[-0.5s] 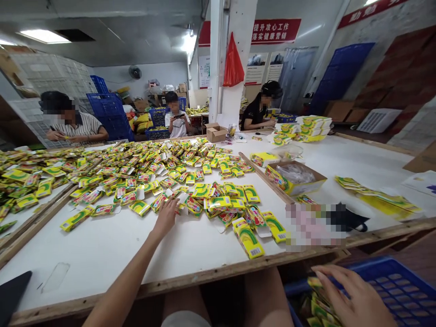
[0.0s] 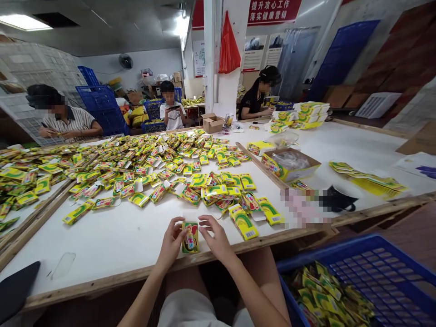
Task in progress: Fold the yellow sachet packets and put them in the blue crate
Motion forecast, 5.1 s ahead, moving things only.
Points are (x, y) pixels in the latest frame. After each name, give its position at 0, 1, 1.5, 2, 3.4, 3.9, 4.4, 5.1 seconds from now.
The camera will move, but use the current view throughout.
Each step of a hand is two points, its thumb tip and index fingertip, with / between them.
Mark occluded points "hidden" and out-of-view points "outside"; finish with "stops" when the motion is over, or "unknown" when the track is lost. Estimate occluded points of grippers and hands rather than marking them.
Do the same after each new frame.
yellow sachet packet: hidden hidden hidden (179, 190) (192, 240) (192, 240) hidden hidden
yellow sachet packet: (243, 223) (243, 223) (243, 223) (243, 223) (243, 223) (243, 223) (243, 223) (198, 231)
left hand: (187, 227)/(183, 220) (186, 225)/(187, 224) (187, 225)/(189, 224) (187, 197)/(184, 197) (188, 225)/(190, 225) (188, 232)/(188, 226) (192, 234)/(192, 231) (194, 229)/(189, 219)
right hand: (203, 226)/(200, 221) (191, 223)/(189, 224) (196, 227)/(193, 226) (283, 246)/(279, 244) (193, 223)/(191, 225) (198, 228)/(193, 227) (258, 231)/(260, 225) (202, 229)/(201, 217)

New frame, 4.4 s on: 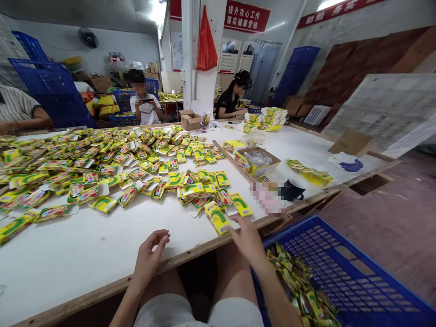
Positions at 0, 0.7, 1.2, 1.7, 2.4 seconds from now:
yellow sachet packet: (217, 218) (173, 233) (174, 239) stops
left hand: (167, 236)/(168, 233) (169, 232)/(164, 221) (170, 231)/(169, 223) (168, 225)/(168, 224) (169, 228)/(171, 226)
right hand: (231, 226)/(232, 220) (178, 230)/(177, 218) (179, 220)/(176, 218) (173, 220)/(172, 222) (173, 227)/(171, 227)

